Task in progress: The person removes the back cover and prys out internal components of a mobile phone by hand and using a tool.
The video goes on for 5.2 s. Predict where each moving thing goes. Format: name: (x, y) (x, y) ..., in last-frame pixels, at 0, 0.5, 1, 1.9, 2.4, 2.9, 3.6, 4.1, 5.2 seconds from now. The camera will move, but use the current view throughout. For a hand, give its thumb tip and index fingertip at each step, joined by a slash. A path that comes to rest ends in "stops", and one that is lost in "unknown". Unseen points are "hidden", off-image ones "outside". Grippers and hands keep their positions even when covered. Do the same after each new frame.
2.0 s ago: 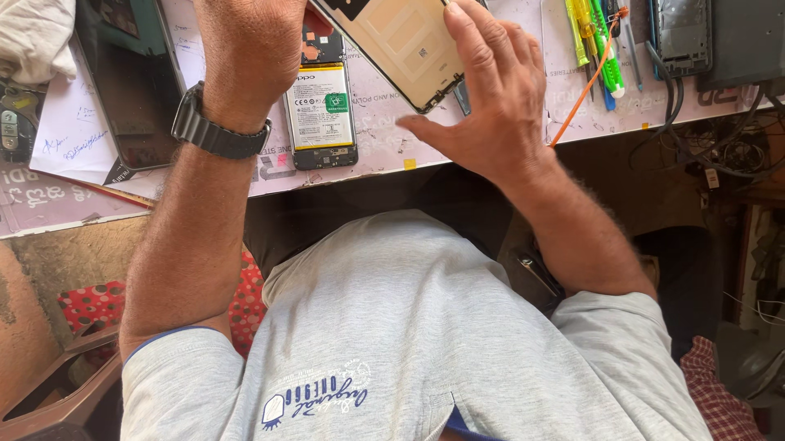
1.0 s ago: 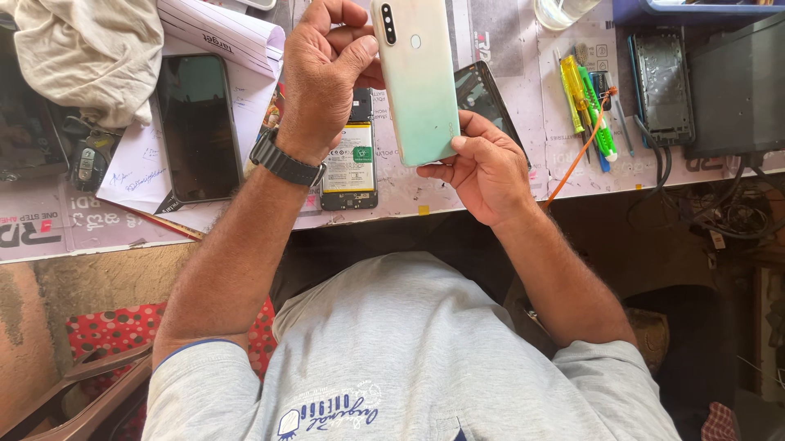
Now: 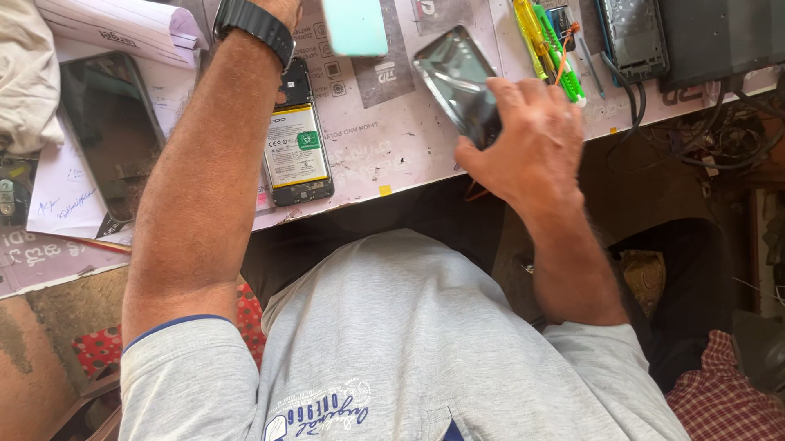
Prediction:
black phone back cover: (460, 83) (461, 50) (376, 58) (370, 61) (374, 52) (355, 23) (351, 7) (331, 3) outside
clear plastic sleeve: (460, 83) (461, 50) (377, 62) (371, 64) (375, 54) (358, 25) (353, 10) (338, 9) (328, 3)
right hand: (462, 139)/(493, 77) (439, 92)/(501, 31) (433, 99)/(432, 83) (384, 126)/(405, 101) (378, 117)/(386, 114) (410, 96)/(410, 103) (414, 60)/(428, 74) (428, 58)/(428, 69) (436, 48)/(433, 41)

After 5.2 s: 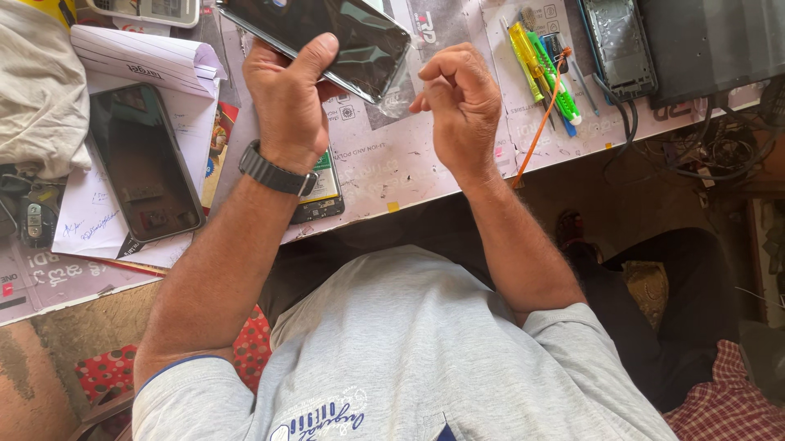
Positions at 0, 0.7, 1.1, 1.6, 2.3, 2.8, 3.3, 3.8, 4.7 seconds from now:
black phone back cover: (325, 34) (333, 38) (334, 24) (335, 25) (348, 32) (377, 54) (407, 59) (402, 76) (386, 56)
clear plastic sleeve: (334, 40) (338, 43) (335, 27) (335, 28) (348, 35) (377, 54) (407, 59) (402, 76) (386, 56)
left hand: (330, 43)/(314, 20) (328, 38)/(316, 18) (346, 41)/(335, 20) (344, 34)/(335, 23) (349, 38)/(341, 25) (355, 50)/(343, 33) (365, 29)/(359, 15) (352, 26)/(346, 24) (346, 36)/(338, 14)
right hand: (432, 77)/(430, 71) (417, 68)/(418, 66) (408, 54)/(410, 65) (416, 59)/(413, 63) (418, 83)/(418, 87) (445, 88)/(452, 104) (465, 106)/(470, 125) (457, 106)/(461, 117) (452, 105)/(448, 111)

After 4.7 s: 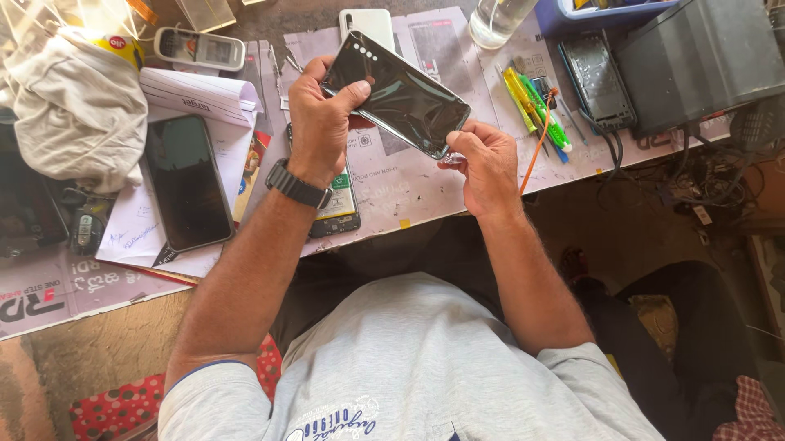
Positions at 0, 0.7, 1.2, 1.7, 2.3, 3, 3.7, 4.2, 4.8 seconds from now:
black phone back cover: (396, 96) (415, 105) (416, 109) (417, 111) (418, 111) (421, 120) (438, 139) (450, 146) (464, 152)
clear plastic sleeve: (396, 96) (415, 105) (416, 109) (415, 111) (412, 109) (406, 112) (409, 124) (406, 123) (402, 124)
left hand: (363, 80)/(357, 63) (356, 71)/(355, 81) (352, 73)/(356, 83) (350, 73)/(353, 88) (346, 65)/(339, 86) (361, 80)/(359, 86) (365, 96)/(361, 105) (359, 99)/(358, 103) (358, 97)/(355, 104)
right hand: (454, 136)/(450, 141) (465, 144)/(466, 156) (472, 146)/(475, 156) (479, 142)/(475, 150) (477, 145)/(477, 160) (478, 150)/(474, 162) (493, 163)/(490, 173) (503, 172)/(499, 180) (516, 173)/(511, 181)

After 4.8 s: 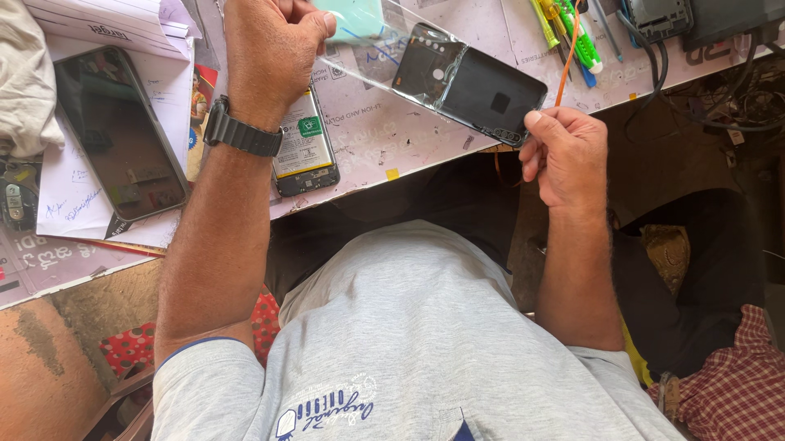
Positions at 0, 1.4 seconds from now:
black phone back cover: (470, 86) (454, 92)
clear plastic sleeve: (390, 51) (327, 3)
left hand: (329, 15)/(327, 25) outside

